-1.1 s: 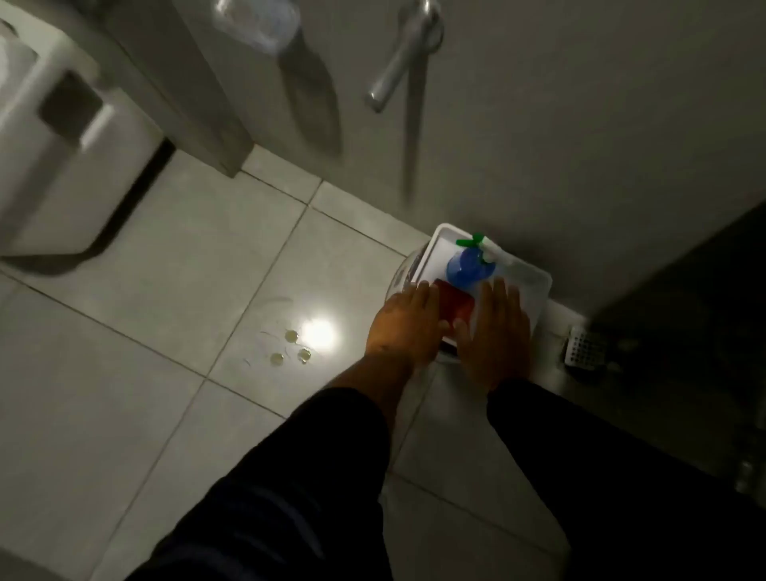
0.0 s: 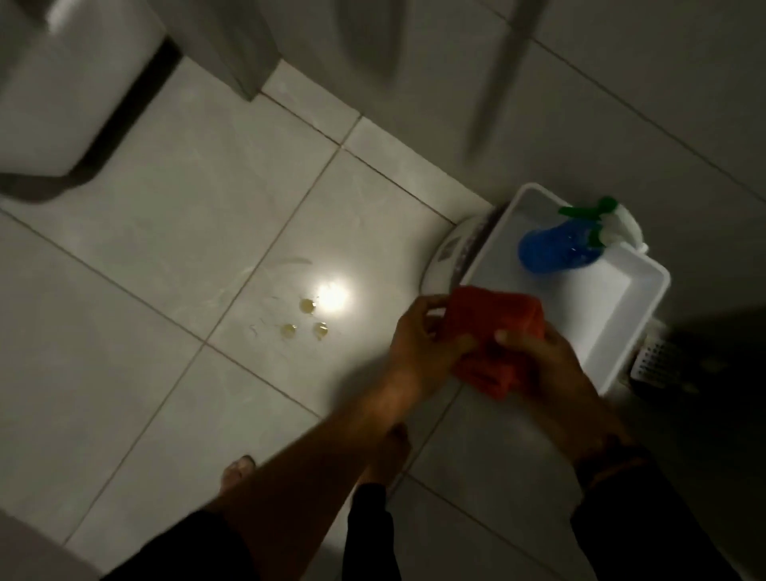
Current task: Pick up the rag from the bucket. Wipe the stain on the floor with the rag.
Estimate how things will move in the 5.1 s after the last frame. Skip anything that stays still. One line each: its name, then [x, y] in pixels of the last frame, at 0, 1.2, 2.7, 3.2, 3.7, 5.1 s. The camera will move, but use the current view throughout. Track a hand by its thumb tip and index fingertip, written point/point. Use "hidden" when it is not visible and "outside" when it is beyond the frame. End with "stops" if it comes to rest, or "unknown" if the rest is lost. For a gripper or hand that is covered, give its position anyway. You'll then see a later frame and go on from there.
red folded rag: [493, 337] [293, 280] [334, 393] [305, 440] [237, 372] [297, 295]
left hand: [463, 350]/[448, 308] [230, 391]/[206, 374] stops
right hand: [480, 343]/[474, 317] [284, 294]/[294, 258] [328, 403]/[332, 386] [302, 438]/[306, 410] [244, 388]/[222, 365] [296, 303]/[295, 274]

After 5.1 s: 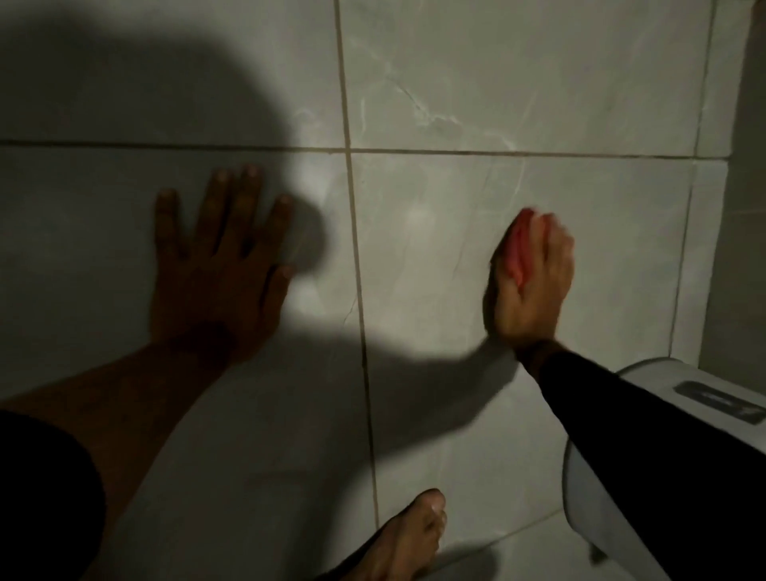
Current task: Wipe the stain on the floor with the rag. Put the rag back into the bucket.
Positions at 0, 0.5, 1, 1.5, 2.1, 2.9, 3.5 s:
red folded rag: [530, 248] [524, 314] [508, 378] [410, 441] [691, 487] outside outside
left hand: [280, 261]/[275, 190] [279, 262]/[273, 191] [280, 265]/[272, 194] [277, 266]/[273, 196] [627, 365]/[570, 380] outside outside
right hand: [513, 255]/[541, 217] [504, 316]/[528, 279] [477, 391]/[512, 351] [381, 429]/[411, 395] outside/[715, 446] outside outside

